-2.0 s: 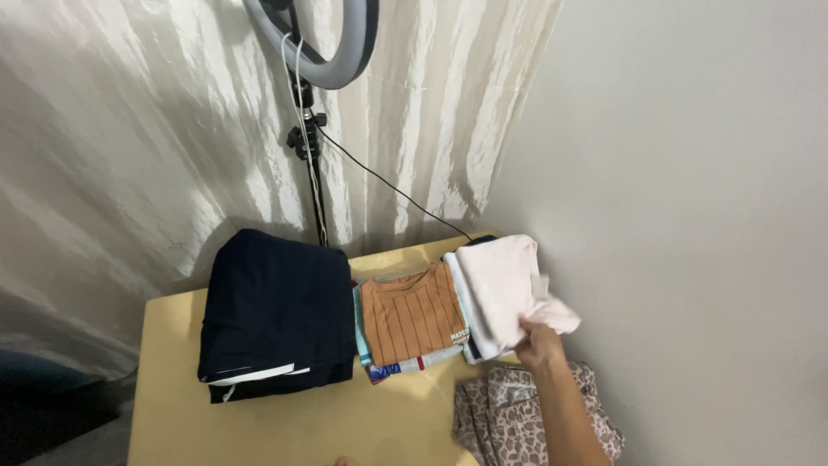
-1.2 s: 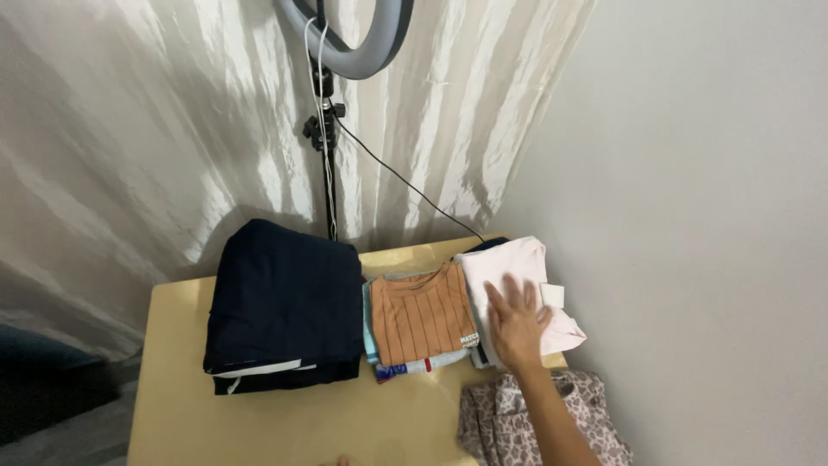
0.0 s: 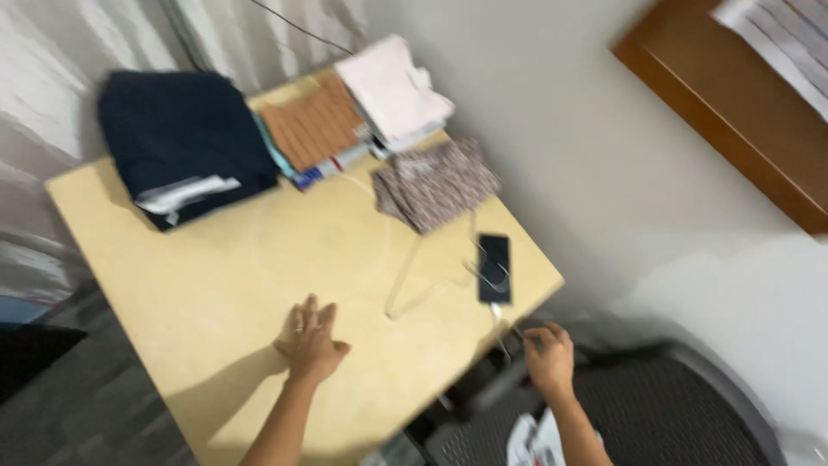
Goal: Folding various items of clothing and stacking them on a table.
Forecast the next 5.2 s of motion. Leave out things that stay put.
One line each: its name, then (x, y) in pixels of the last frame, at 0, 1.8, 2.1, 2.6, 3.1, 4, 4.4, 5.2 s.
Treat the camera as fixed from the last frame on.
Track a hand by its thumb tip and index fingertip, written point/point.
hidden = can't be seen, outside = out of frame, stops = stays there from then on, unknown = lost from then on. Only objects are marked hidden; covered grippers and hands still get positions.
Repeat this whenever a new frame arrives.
light grey SPORT print T-shirt: (537, 444) outside outside outside outside (262, 334) (263, 326) (474, 393)
left hand: (348, 348)/(334, 306) (592, 439)/(590, 432) outside outside outside (116, 121)/(137, 134) outside/(24, 168) (353, 303)/(343, 226)
right hand: (528, 342)/(528, 331) outside (645, 457)/(655, 385) (441, 432)/(422, 442) (552, 313)/(540, 345) (441, 328)/(423, 312) (453, 274)/(442, 281) (480, 278)/(487, 310)

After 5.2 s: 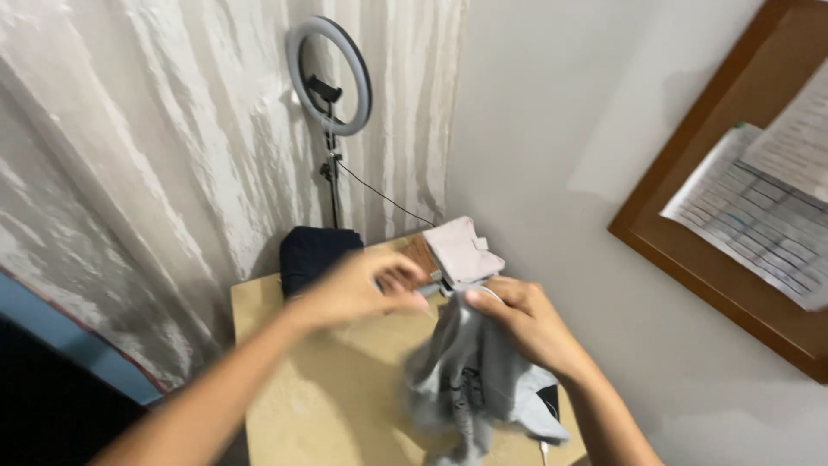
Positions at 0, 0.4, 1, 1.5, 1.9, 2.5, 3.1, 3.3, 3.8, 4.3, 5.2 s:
light grey SPORT print T-shirt: (476, 375) (517, 360) (387, 395) (369, 413) (366, 410) (381, 351) (340, 308) (334, 310) (292, 309) (319, 313) (392, 284)
left hand: (422, 305)/(422, 279) (447, 337)/(443, 332) (335, 312)/(343, 302) outside/(437, 462) outside (294, 393)/(294, 383) (146, 277)/(158, 282) (195, 288)/(169, 278) outside/(21, 224) (60, 253)/(81, 243) (159, 197)/(163, 184)
right hand: (473, 295)/(480, 320) (551, 259)/(561, 286) outside (479, 393)/(472, 380) (475, 357)/(467, 354) (443, 257)/(449, 264) (420, 190)/(433, 194) (444, 194)/(455, 198) (483, 228)/(480, 225) (531, 210)/(501, 206) (623, 164)/(609, 163)

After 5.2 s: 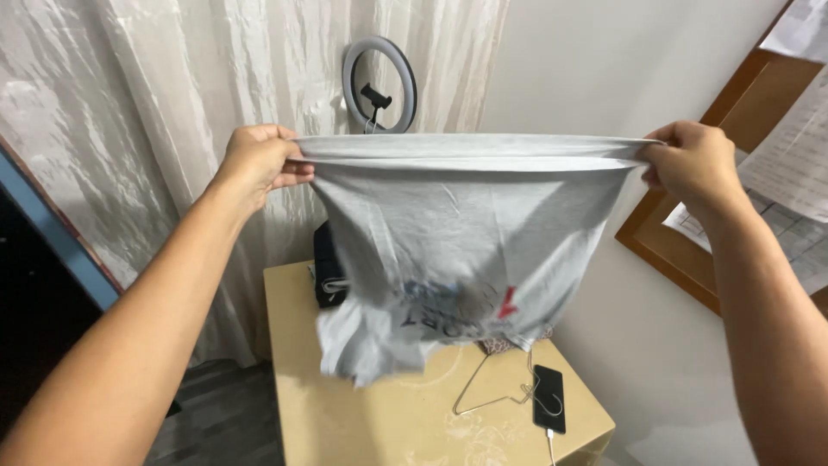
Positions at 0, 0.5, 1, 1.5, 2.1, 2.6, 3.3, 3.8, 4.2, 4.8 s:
light grey SPORT print T-shirt: (455, 243) (460, 236) (482, 245) (391, 283) (369, 333) (403, 410) (436, 396) (438, 399) (434, 402) (435, 364)
left hand: (298, 154)/(304, 145) (306, 155)/(316, 146) (335, 191)/(333, 152) (250, 277)/(240, 269) (408, 400)/(419, 394) unknown
right hand: (645, 156)/(635, 157) (632, 160)/(626, 162) (660, 142)/(655, 133) (488, 170)/(486, 169) (437, 229)/(433, 228) (487, 310)/(482, 305) (530, 409)/(534, 401) (542, 442)/(566, 463) (547, 464)/outside (536, 360)/(537, 371)

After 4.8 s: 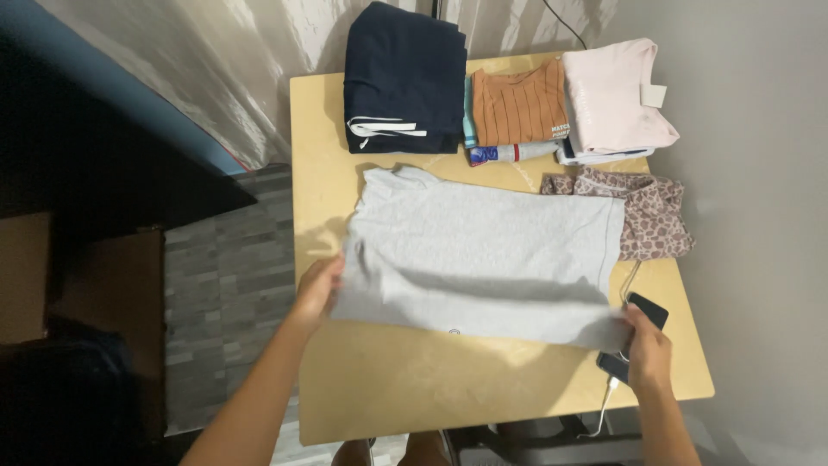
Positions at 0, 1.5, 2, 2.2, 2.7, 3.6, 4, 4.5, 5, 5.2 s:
light grey SPORT print T-shirt: (476, 263) (455, 295) stops
left hand: (343, 265)/(341, 267) (317, 348)/(309, 360) (369, 355)/(366, 353) (366, 345)/(361, 343) (340, 319)/(348, 319) (327, 314)/(317, 311) (337, 300)/(326, 299) (315, 290)/(316, 289) (329, 288)/(324, 292) (352, 222)/(343, 209)
right hand: (625, 312)/(620, 320) (587, 402)/(587, 396) (543, 364)/(550, 343) (550, 355)/(554, 355) (393, 305)/(403, 288) (394, 339)/(400, 351) (421, 333)/(421, 339) (429, 326)/(425, 331) (451, 321)/(453, 323) (559, 276)/(562, 262)

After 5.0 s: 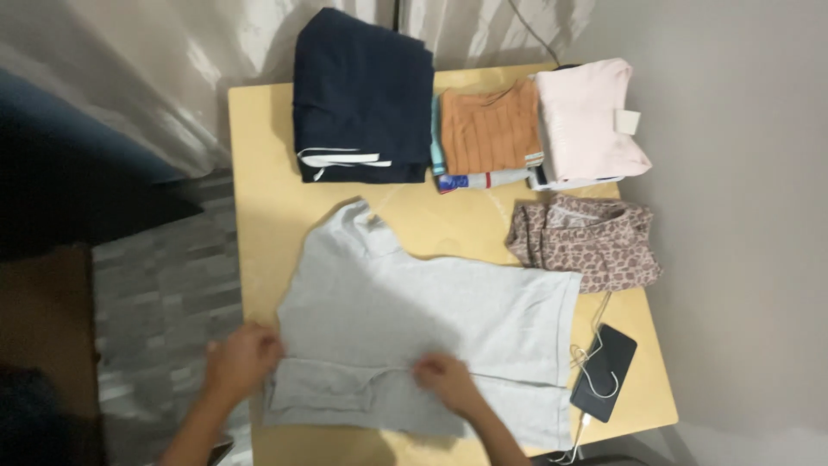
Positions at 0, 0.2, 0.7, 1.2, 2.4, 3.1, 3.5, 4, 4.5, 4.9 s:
light grey SPORT print T-shirt: (420, 337) (420, 337) (422, 334) (431, 365) (419, 381) (420, 378) (422, 377) (420, 377) stops
left hand: (282, 344)/(276, 347) (307, 266)/(295, 249) (347, 245)/(339, 240) (303, 390)/(302, 355) (296, 317)/(301, 288) (298, 322)/(300, 318) (310, 349)/(308, 350) (269, 332)/(269, 331) (270, 390)/(261, 373) (271, 391)/(262, 390)
right hand: (422, 367)/(423, 369) (532, 312)/(536, 296) (581, 298)/(579, 288) (562, 374)/(562, 377) (550, 361)/(550, 332) (406, 364)/(412, 338) (353, 344)/(358, 339) (368, 334)/(378, 328) (383, 398)/(380, 380) (354, 396)/(348, 373)

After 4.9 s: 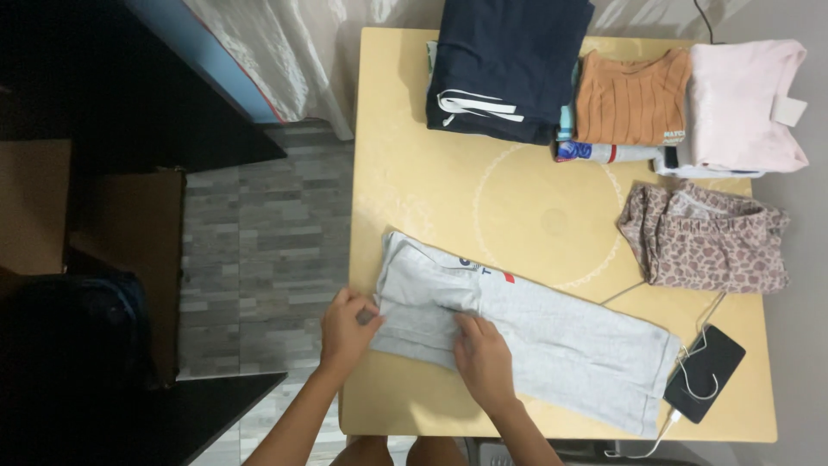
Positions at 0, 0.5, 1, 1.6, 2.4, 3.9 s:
left hand: (382, 320)/(375, 317) (375, 338)/(375, 337) (385, 293)/(386, 287) (385, 338)/(380, 320) (366, 337)/(358, 337) (375, 338)/(373, 324)
right hand: (462, 340)/(459, 317) (461, 359)/(467, 348) (537, 396)/(558, 395) (636, 429)/(646, 412) (656, 421)/(671, 417) (456, 339)/(461, 322)

